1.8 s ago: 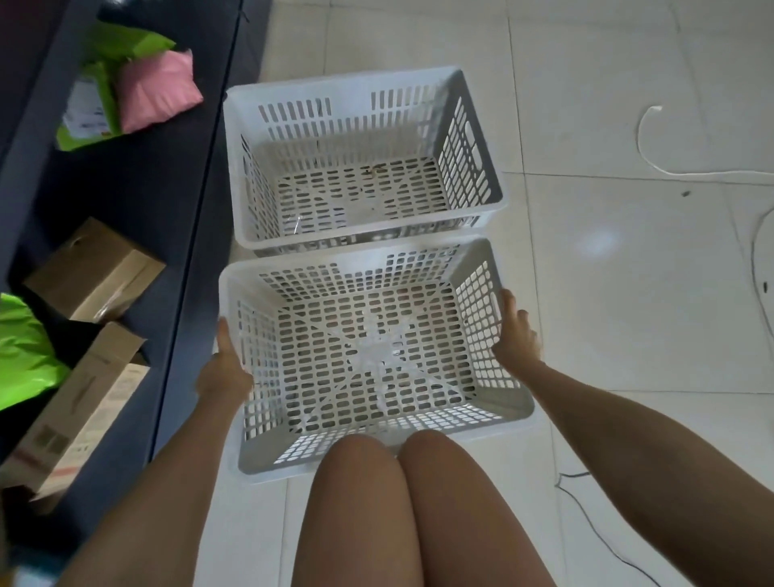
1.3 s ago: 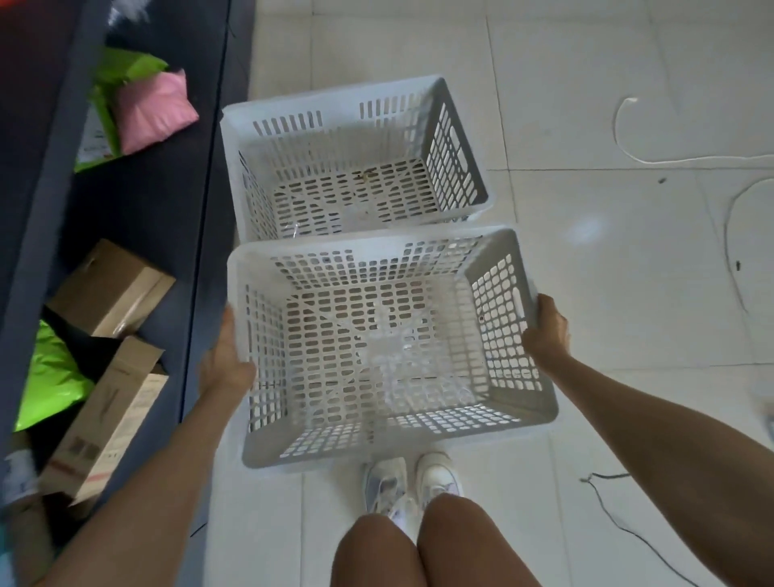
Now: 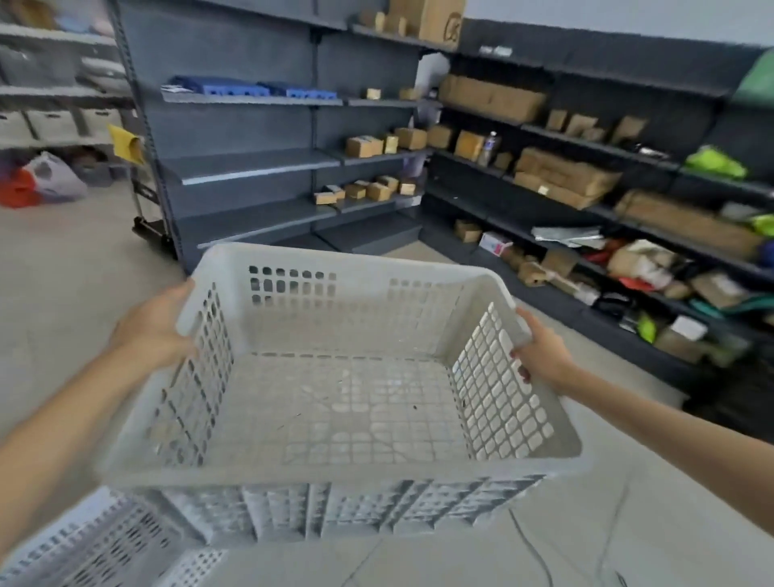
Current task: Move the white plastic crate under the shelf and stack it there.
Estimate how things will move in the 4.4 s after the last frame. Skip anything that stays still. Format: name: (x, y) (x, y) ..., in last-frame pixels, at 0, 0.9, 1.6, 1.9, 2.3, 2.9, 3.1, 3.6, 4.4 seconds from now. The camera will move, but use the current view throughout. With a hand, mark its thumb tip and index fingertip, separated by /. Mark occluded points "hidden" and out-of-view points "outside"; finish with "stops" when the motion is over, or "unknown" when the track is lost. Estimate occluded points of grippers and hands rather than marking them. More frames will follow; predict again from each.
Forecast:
shallow white plastic crate: (348, 393) (671, 281) (767, 276) outside outside outside outside outside outside
left hand: (201, 356)/(190, 287) (579, 218)/(602, 191) (688, 233)/(711, 216) (747, 243)/(768, 230) outside outside outside outside outside
right hand: (521, 352)/(514, 308) outside outside outside outside outside outside outside outside

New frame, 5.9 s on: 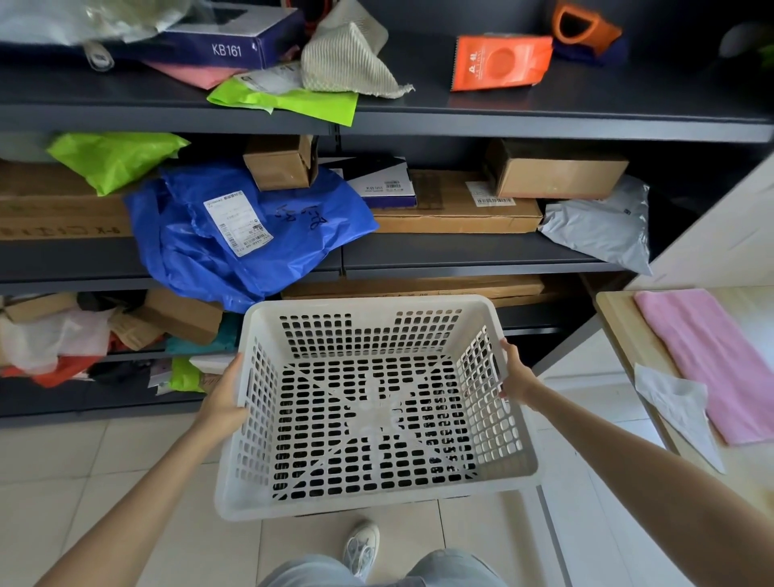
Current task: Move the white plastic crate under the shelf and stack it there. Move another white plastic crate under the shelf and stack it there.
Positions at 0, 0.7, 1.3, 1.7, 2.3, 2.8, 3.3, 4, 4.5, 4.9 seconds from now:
shallow white plastic crate: (375, 405) (372, 408) (373, 416) (384, 446) outside outside hidden hidden hidden hidden
left hand: (242, 413)/(242, 353) (238, 414)/(240, 353) (246, 387)/(242, 363) (239, 381)/(243, 328) outside unknown
right hand: (505, 391)/(505, 341) (500, 395)/(502, 343) (504, 369)/(498, 340) (474, 338)/(475, 319) (171, 328)/(160, 303) unknown

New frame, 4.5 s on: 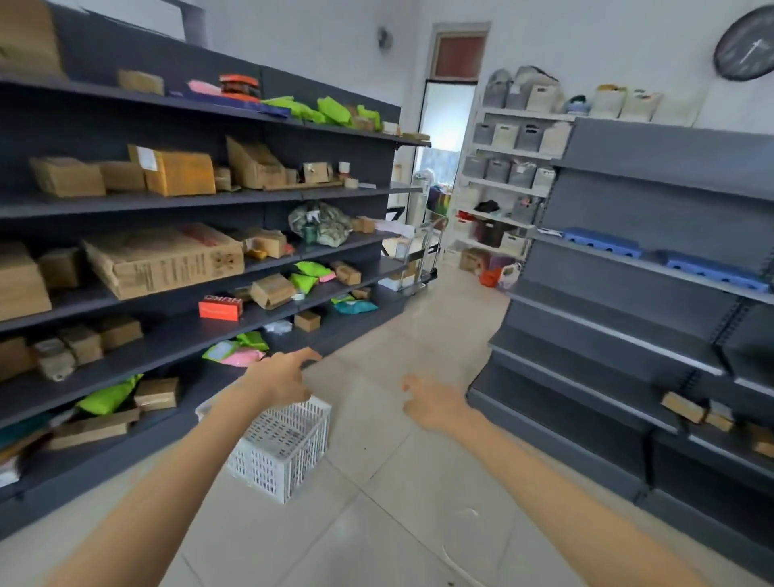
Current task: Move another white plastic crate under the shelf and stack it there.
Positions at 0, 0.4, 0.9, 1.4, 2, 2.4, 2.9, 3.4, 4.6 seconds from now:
deep white plastic crate: (272, 442) (272, 442) (272, 442) (272, 442) (272, 442) (272, 442) (272, 442) (271, 434) (315, 347)
left hand: (307, 391)/(318, 355) (262, 312)/(276, 290) (255, 284)/(269, 271) (241, 285)/(258, 278) (245, 316)/(256, 311) (241, 331)/(251, 327) (241, 376)/(253, 367) (227, 391)/(244, 373) (283, 281)/(300, 270)
right hand: (408, 402)/(404, 385) (334, 315)/(337, 310) (291, 274)/(295, 272) (278, 291)/(287, 291) (283, 329)/(290, 332) (281, 351)/(293, 351) (295, 409)/(307, 404) (303, 438)/(321, 420) (355, 336)/(368, 329)

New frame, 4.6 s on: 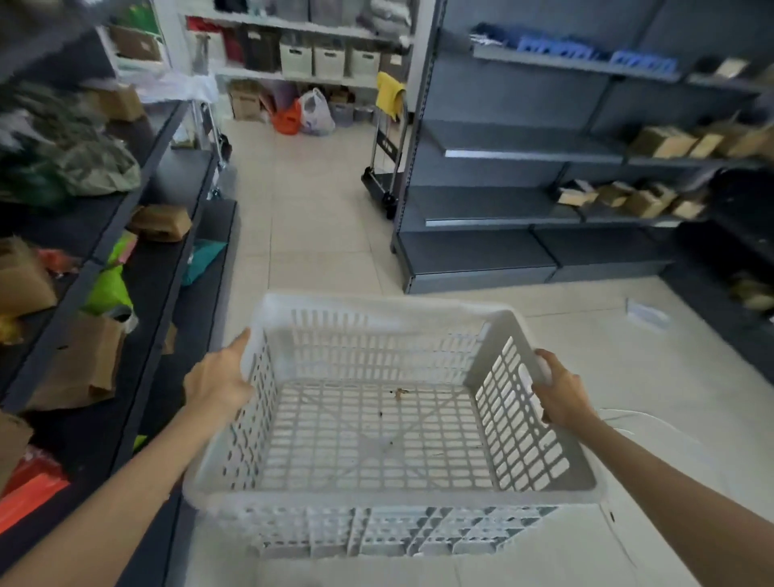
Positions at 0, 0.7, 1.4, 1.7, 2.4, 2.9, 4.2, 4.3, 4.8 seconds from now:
deep white plastic crate: (389, 424) (686, 395) outside outside outside outside hidden hidden hidden
left hand: (239, 379)/(245, 320) (577, 259)/(606, 230) outside outside outside outside unknown
right hand: (544, 386)/(532, 352) outside outside outside unknown

